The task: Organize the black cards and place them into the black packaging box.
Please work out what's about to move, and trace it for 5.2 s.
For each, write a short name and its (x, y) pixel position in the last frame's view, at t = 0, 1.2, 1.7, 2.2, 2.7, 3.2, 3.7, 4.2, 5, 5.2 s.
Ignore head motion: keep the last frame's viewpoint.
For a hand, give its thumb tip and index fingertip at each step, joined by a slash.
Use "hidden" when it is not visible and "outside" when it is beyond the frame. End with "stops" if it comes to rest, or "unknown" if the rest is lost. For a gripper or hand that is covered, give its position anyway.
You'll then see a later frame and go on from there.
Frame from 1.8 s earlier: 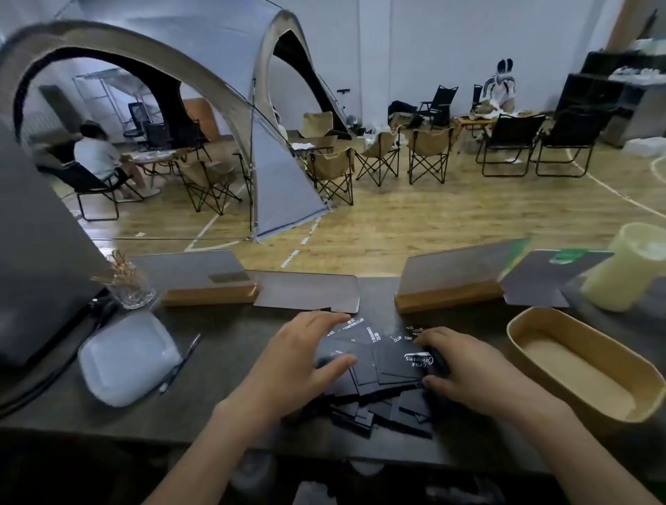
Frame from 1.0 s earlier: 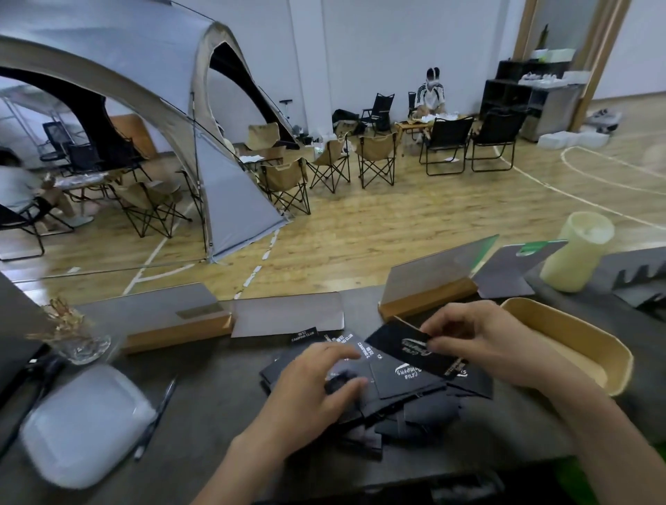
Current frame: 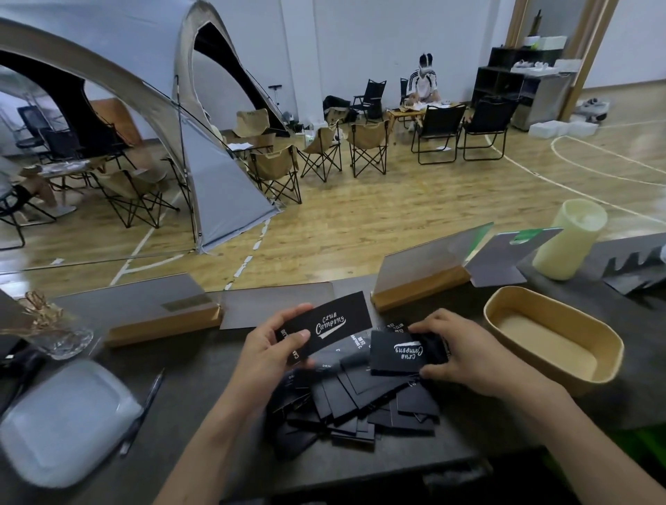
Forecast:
stack of black cards: (325, 326) (263, 369) (185, 426) (209, 424) (227, 417) (269, 407) (235, 401) (225, 404) (264, 385) (265, 387)
pile of loose black cards: (354, 390) (354, 390) (354, 390) (354, 390) (354, 390) (354, 390) (354, 390) (354, 390) (354, 390) (392, 385)
left hand: (310, 334)/(314, 308) (257, 382)/(261, 350) (152, 442)/(169, 406) (172, 439)/(191, 399) (196, 429)/(216, 390) (241, 408)/(262, 375) (185, 405)/(212, 385) (196, 421)/(207, 398) (240, 398)/(250, 369) (244, 398)/(257, 371)
right hand: (418, 373)/(406, 323) (283, 373)/(267, 362) (216, 418)/(208, 409) (295, 381)/(288, 361) (344, 386)/(358, 360) (407, 374)/(386, 342) (272, 416)/(274, 397) (261, 378)/(268, 354) (384, 353)/(435, 315) (376, 378)/(404, 337)

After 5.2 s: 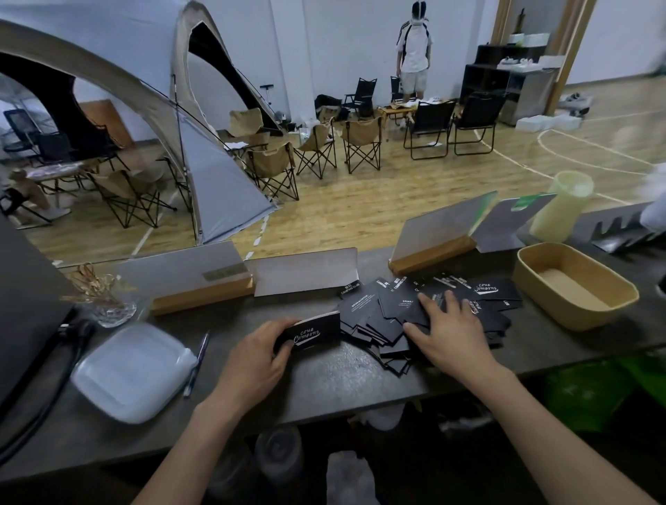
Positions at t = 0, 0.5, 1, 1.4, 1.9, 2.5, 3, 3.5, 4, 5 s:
stack of black cards: (308, 333) (306, 336) (290, 342) (302, 343) (293, 343) (293, 344) (294, 346) (297, 345) (288, 351) (291, 350)
pile of loose black cards: (421, 321) (436, 312) (429, 320) stops
left hand: (291, 343)/(300, 320) (282, 347)/(293, 324) (264, 357)/(282, 328) (266, 355)/(283, 332) (258, 359)/(278, 333) (261, 359)/(279, 326) (273, 361)/(280, 331) (273, 358)/(280, 336) (288, 365)/(285, 340) (271, 387)/(286, 337)
right hand: (404, 323)/(424, 291) (377, 342)/(369, 323) (365, 331)/(361, 317) (348, 321)/(363, 301) (353, 308)/(391, 301) (382, 284)/(379, 283) (316, 355)/(315, 310) (385, 330)/(422, 321) (305, 364)/(293, 349) (315, 344)/(308, 336)

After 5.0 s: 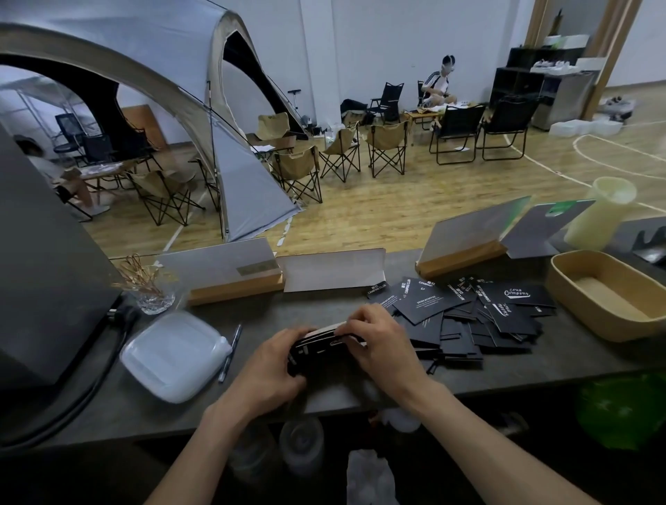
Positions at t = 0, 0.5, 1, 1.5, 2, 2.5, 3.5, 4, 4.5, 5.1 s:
stack of black cards: (321, 344) (328, 341) (324, 346) (329, 340) (328, 341) (329, 342) (330, 339) (329, 341) (333, 341) (335, 339)
left hand: (301, 377)/(316, 331) (299, 360)/(314, 329) (320, 368)/(316, 325) (310, 351)/(314, 335) (314, 357)/(315, 326) (307, 355)/(314, 334) (318, 358)/(317, 335) (302, 358)/(314, 333) (304, 359)/(329, 317) (304, 356)/(323, 318)
right hand: (344, 339)/(337, 331) (398, 313)/(428, 301) (367, 327)/(366, 317) (379, 299)/(398, 288) (403, 287)/(398, 273) (358, 325)/(361, 319) (349, 351)/(354, 340) (408, 333)/(405, 320) (430, 296)/(426, 287) (369, 325)/(370, 308)

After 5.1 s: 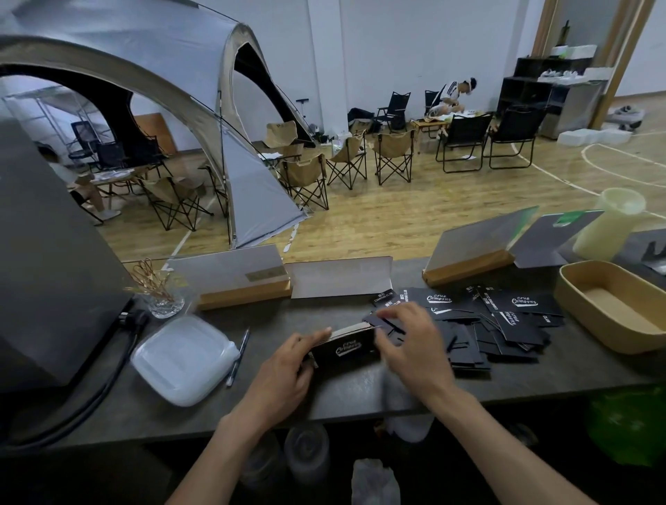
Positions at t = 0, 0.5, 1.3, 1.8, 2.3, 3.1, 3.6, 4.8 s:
left hand: (312, 362)/(330, 325) (319, 368)/(328, 322) (330, 368)/(330, 327) (307, 365)/(329, 321) (333, 357)/(325, 329) (315, 364)/(325, 337) (314, 363)/(323, 338) (310, 373)/(321, 340)
right hand: (377, 333)/(377, 316) (437, 302)/(433, 299) (359, 361)/(347, 339) (395, 356)/(397, 338) (353, 377)/(349, 369) (385, 317)/(378, 298) (441, 326)/(435, 304) (384, 332)/(373, 303)

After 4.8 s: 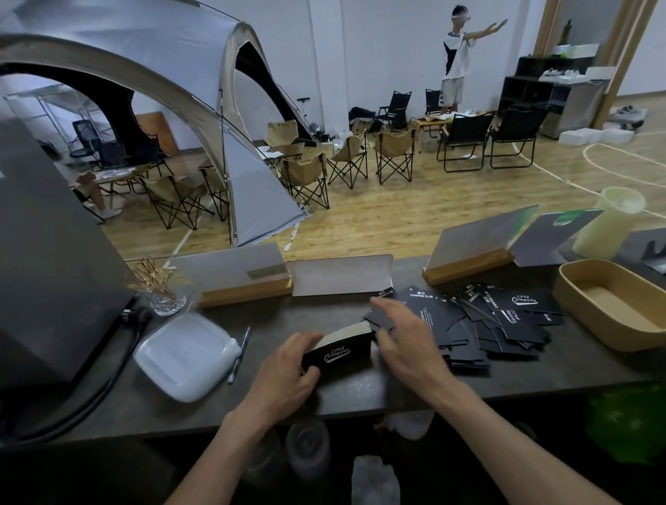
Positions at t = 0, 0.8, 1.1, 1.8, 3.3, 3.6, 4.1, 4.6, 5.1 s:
left hand: (311, 369)/(322, 337) (310, 366)/(321, 337) (310, 365)/(321, 336) (327, 369)/(323, 333) (325, 364)/(323, 334) (315, 367)/(321, 336) (340, 375)/(325, 331) (313, 367)/(323, 335) (312, 364)/(320, 334)
right hand: (384, 329)/(374, 300) (425, 336)/(446, 306) (433, 312)/(445, 290) (365, 339)/(356, 318) (360, 358)/(358, 342) (434, 325)/(459, 314) (370, 359)/(360, 346) (364, 318)/(388, 304) (382, 318)/(407, 307)

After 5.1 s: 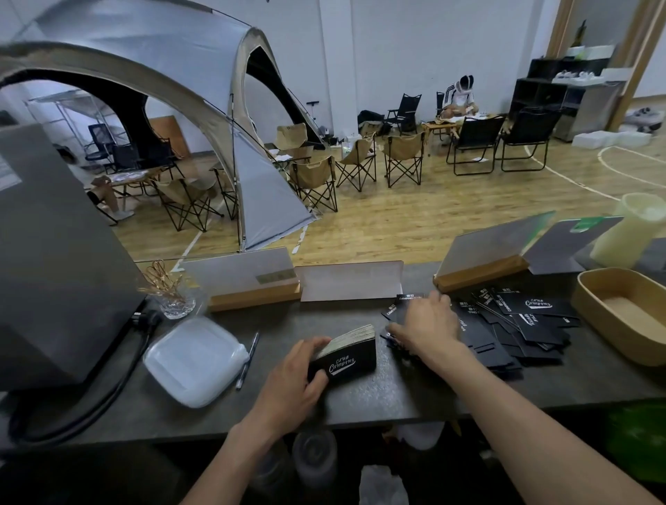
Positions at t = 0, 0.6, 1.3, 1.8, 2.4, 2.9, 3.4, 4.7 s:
left hand: (320, 372)/(329, 341) (348, 378)/(334, 332) (329, 370)/(330, 341) (333, 378)/(335, 336) (337, 378)/(336, 336) (354, 395)/(337, 331) (337, 385)/(340, 340) (332, 378)/(337, 339)
right hand: (392, 326)/(418, 315) (398, 345)/(382, 334) (394, 326)/(413, 312) (431, 328)/(431, 325) (426, 333)/(439, 322) (405, 335)/(406, 348) (376, 351)/(376, 318) (434, 350)/(476, 338)

